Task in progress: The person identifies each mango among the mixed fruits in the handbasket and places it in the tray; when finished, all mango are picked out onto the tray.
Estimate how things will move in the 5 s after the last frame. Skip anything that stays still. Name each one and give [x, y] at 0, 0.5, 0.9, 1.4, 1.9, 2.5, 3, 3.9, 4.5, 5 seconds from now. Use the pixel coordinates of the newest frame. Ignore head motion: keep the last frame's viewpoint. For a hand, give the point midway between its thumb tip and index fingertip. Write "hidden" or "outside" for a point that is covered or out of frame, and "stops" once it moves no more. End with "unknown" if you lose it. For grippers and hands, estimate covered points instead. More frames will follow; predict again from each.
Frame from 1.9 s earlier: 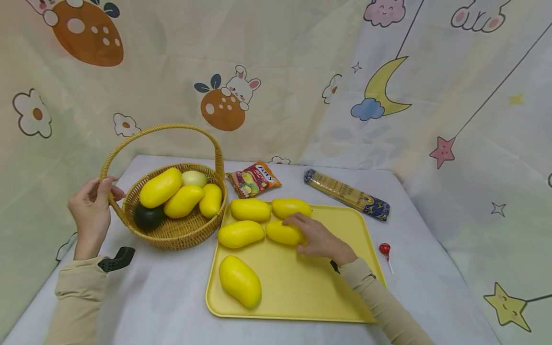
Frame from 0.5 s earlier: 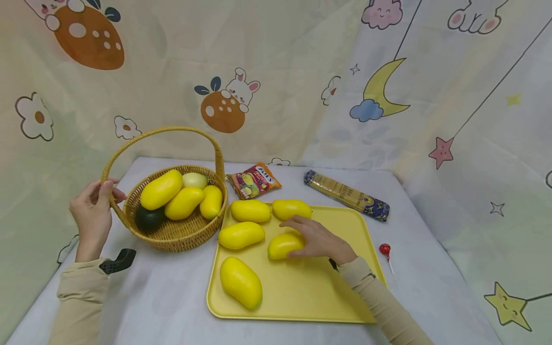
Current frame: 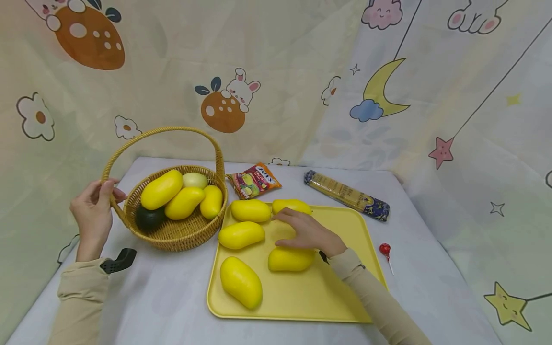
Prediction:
yellow mango: [185, 203] [185, 203] [185, 203] [185, 203] [182, 206] [184, 209] [185, 213] [222, 201] [266, 210] [283, 221]
right hand: [275, 232] [241, 213] [207, 204] [186, 200] [183, 204] [182, 211] [182, 216] [223, 203] [267, 213] [283, 223]

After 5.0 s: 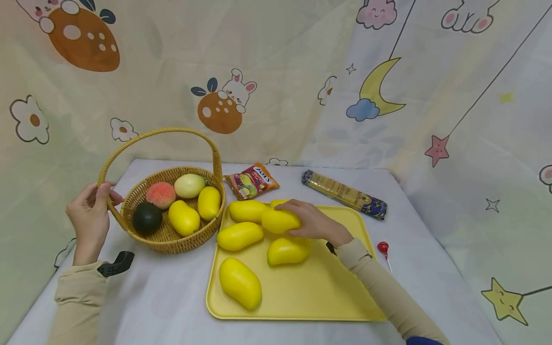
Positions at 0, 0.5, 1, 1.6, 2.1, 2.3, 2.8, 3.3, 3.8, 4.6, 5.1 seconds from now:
yellow mango: [281, 221] [284, 226] [285, 225] [283, 232] [286, 229] [289, 232] stops
right hand: [282, 223] [285, 226] [285, 225] [285, 232] [284, 227] [282, 221] [260, 217] [221, 212] [191, 208] [173, 218] [169, 223]

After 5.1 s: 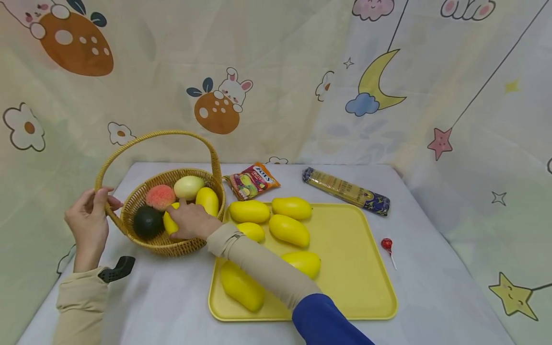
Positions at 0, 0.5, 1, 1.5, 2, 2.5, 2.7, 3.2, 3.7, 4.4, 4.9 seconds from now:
yellow mango: [177, 220] [177, 220] [177, 219] [180, 214] [207, 205] [242, 204] [256, 202] [303, 206] [325, 214] [326, 222] [325, 220]
right hand: [168, 226] [168, 227] [171, 226] [176, 220] [208, 210] [246, 209] [260, 208] [308, 210] [331, 218] [333, 226] [332, 224]

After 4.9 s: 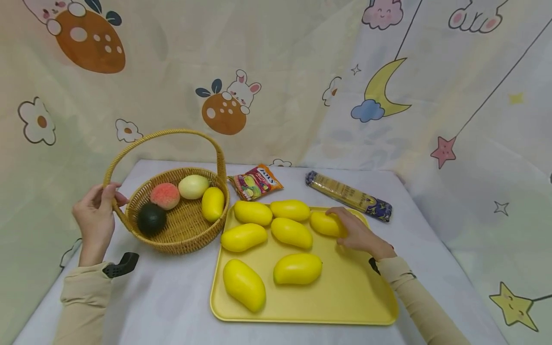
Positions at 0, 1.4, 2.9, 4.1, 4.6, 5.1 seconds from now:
yellow mango: [213, 204] [213, 204] [201, 212] [211, 193] [268, 196] [312, 220]
right hand: [335, 228] [236, 203] [201, 212] [211, 196] [267, 199] [311, 222]

